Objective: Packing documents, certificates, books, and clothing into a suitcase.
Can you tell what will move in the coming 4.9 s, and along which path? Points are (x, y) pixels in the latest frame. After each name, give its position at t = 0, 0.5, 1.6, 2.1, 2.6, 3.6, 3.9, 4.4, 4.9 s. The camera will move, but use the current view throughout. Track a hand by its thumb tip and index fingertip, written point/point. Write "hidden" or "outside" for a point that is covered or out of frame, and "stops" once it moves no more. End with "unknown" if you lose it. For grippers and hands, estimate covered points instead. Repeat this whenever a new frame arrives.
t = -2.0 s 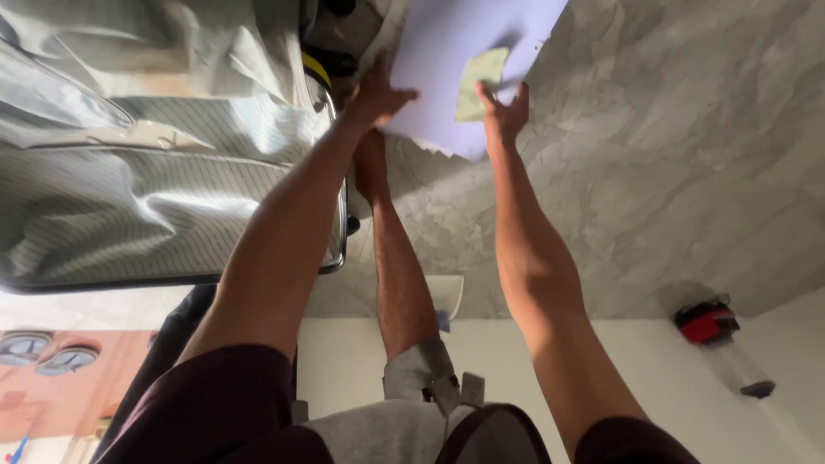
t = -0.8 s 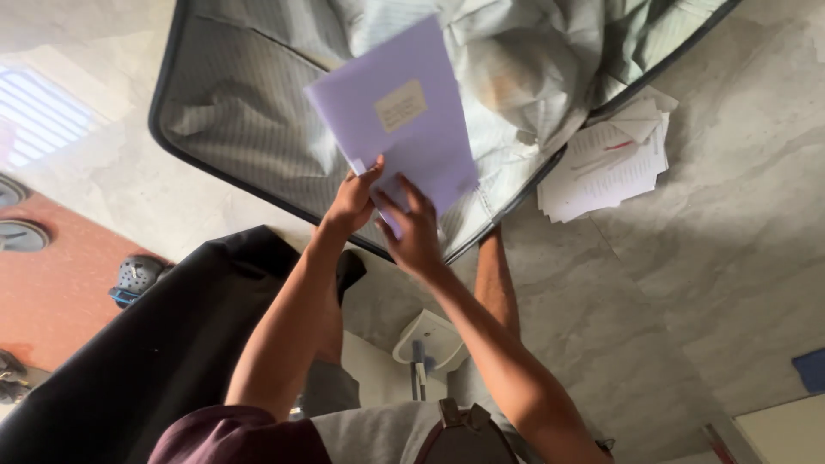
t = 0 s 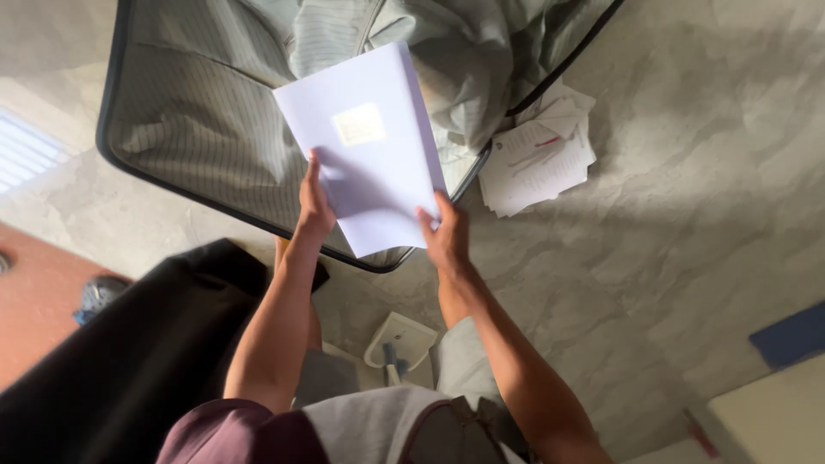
lavender folder: (365, 146) (415, 236) (430, 229) (435, 219) (440, 210) (343, 285) stops
stack of printed papers: (539, 155) (539, 155) (539, 155) (539, 155) (534, 160) (648, 199) (599, 296) (410, 309) (385, 278)
left hand: (318, 152)/(336, 158) (365, 213)/(380, 206) (366, 258)/(334, 250) (440, 239)/(430, 207) (437, 239)/(434, 209) (494, 243)/(479, 217) (531, 261)/(504, 230) (373, 258)/(385, 243) (382, 262)/(376, 255)
right hand: (417, 209)/(424, 200) (396, 314)/(392, 312) (483, 220)/(488, 209) (504, 200)/(500, 200) (515, 163)/(518, 165) (619, 224)/(635, 217) (588, 258)/(592, 240) (457, 259)/(455, 238) (462, 220)/(466, 220)

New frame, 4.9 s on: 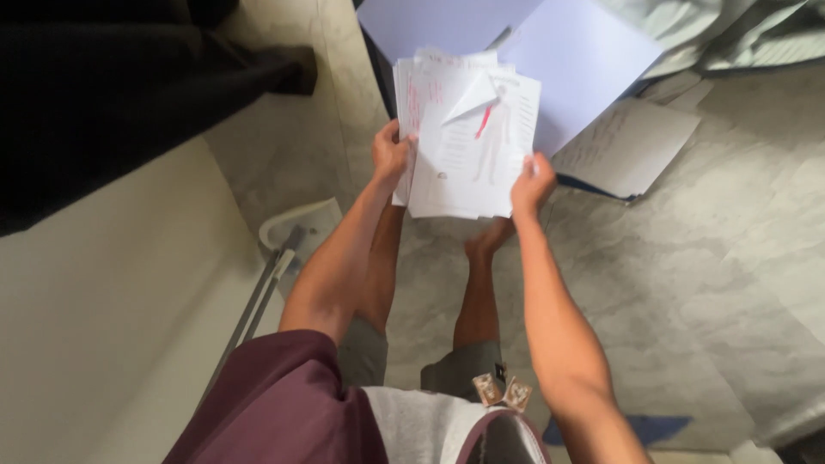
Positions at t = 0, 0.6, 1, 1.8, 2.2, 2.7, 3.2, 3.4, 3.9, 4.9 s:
stack of printed papers: (467, 135) (449, 138) (435, 131) (427, 136) (426, 123) (413, 129) (409, 134) (406, 137) (436, 131) (424, 145)
left hand: (413, 135)/(410, 123) (408, 133)/(409, 131) (426, 147)/(371, 109) (411, 137)/(380, 126) (388, 132)/(384, 128) (392, 143)/(385, 129) (403, 145)/(392, 126) (405, 150)/(392, 128) (412, 141)/(406, 130) (403, 152)/(395, 136)
right hand: (525, 160)/(527, 163) (478, 158)/(501, 144) (467, 154)/(479, 149) (451, 149)/(471, 118) (418, 167)/(414, 129) (465, 141)/(471, 121) (454, 159)/(422, 135) (445, 152)/(426, 129) (551, 134)/(551, 117) (472, 134)/(499, 108)

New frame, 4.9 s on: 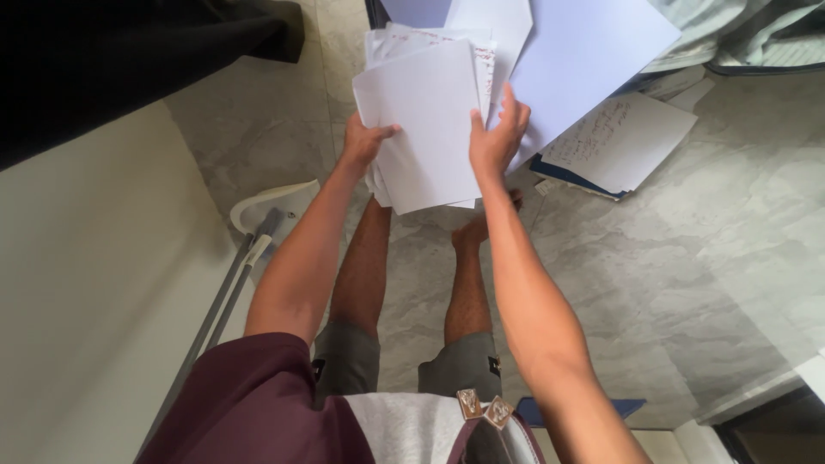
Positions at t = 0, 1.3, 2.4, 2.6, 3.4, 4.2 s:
stack of printed papers: (423, 122) (560, 45) hidden hidden hidden hidden
left hand: (398, 129)/(389, 111) (436, 62)/(447, 20) unknown
right hand: (474, 114)/(506, 86) (591, 115)/(619, 70) unknown

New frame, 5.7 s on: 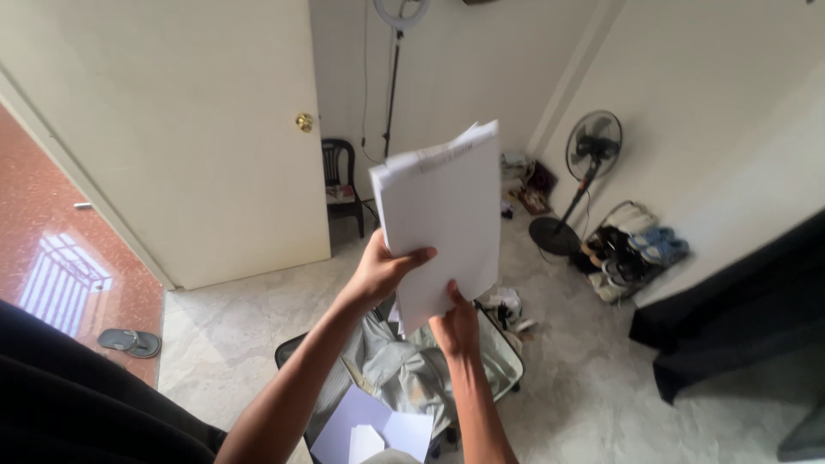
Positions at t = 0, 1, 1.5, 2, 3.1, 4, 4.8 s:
stack of printed papers: (438, 222) (379, 279) (355, 252) (355, 255) (360, 282) (392, 308) (413, 350)
creased cell membrane diagram sheet: hidden (510, 235) (409, 275) (409, 278) (455, 278) (458, 339) (459, 352)
left hand: (432, 255)/(431, 238) (376, 277)/(378, 271) (373, 284)/(390, 279) (370, 288)/(384, 286) (372, 296)/(382, 305) (382, 306)/(402, 315) (411, 321)/(413, 324)
right hand: (457, 282)/(442, 270) (485, 277)/(482, 256) (403, 317)/(398, 291) (396, 325)/(400, 286) (527, 264)/(522, 262) (475, 265)/(468, 259) (471, 281)/(465, 279)

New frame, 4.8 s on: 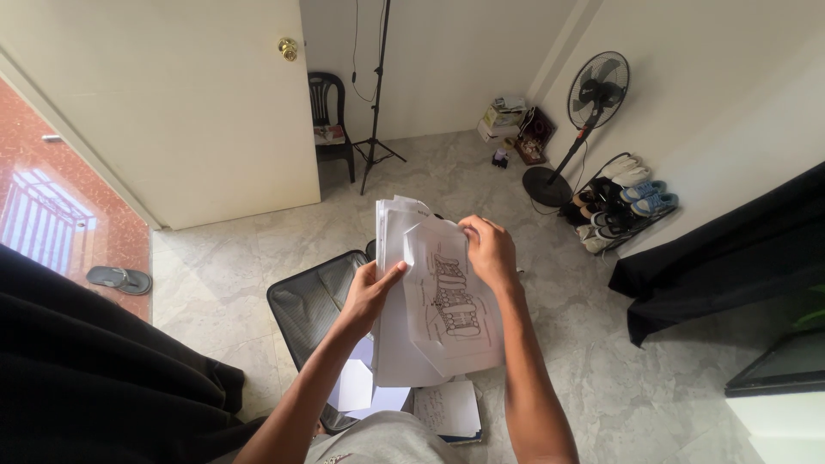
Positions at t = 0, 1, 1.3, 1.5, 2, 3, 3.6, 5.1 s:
stack of printed papers: (406, 294) (409, 284) (399, 264) (399, 263) (393, 198) (431, 227) (428, 242) (432, 254)
creased cell membrane diagram sheet: (451, 296) (412, 286) (401, 267) (402, 264) (408, 210) (439, 239) (435, 249) (427, 271)
left hand: (405, 266)/(406, 269) (365, 256)/(370, 256) (370, 259)/(366, 251) (364, 259)/(362, 250) (375, 229)/(374, 217) (368, 226)/(361, 180) (372, 245)/(367, 226) (398, 283)/(405, 267)
right hand: (466, 228)/(461, 225) (443, 269)/(442, 250) (443, 276)/(442, 247) (437, 291)/(436, 257) (460, 287)/(437, 235) (473, 273)/(481, 248) (476, 267)/(483, 243) (473, 257)/(476, 234)

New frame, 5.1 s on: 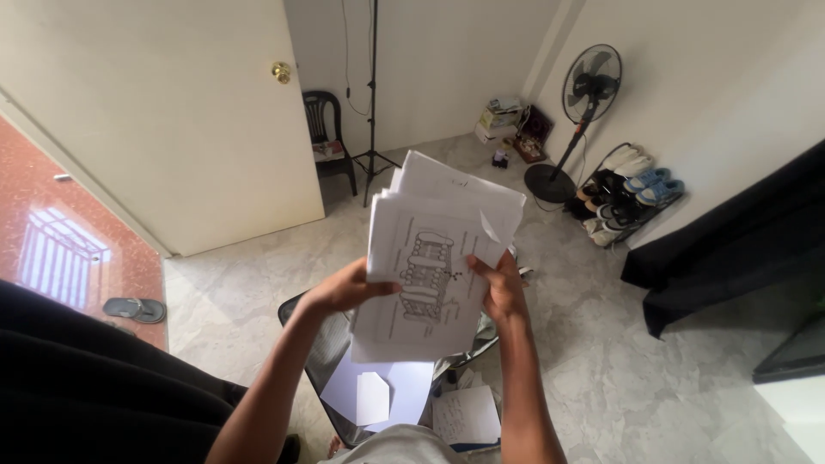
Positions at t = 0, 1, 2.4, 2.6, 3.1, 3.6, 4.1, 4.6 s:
stack of printed papers: (432, 260) (404, 348) (419, 388) (408, 397) (416, 411) (415, 413) (405, 406) (378, 411)
creased cell membrane diagram sheet: (428, 277) (404, 339) (418, 390) (407, 399) (416, 411) (416, 414) (405, 407) hidden
handwritten white sheets: (465, 416) (465, 416) (465, 416) (465, 416) (465, 416) (451, 439) (452, 375) (406, 395)
left hand: (399, 291)/(406, 274) (379, 343)/(372, 332) (392, 417)/(391, 403) (388, 414)/(393, 401) (399, 418)/(401, 409) (401, 421)/(403, 414) (389, 412)/(390, 408) (382, 418)/(385, 424)
right hand: (472, 260)/(474, 237) (436, 335)/(432, 316) (441, 414)/(444, 409) (469, 411)/(458, 411) (464, 445)/(462, 455) (473, 453)/outside (434, 416)/(439, 407) (386, 410)/(393, 407)

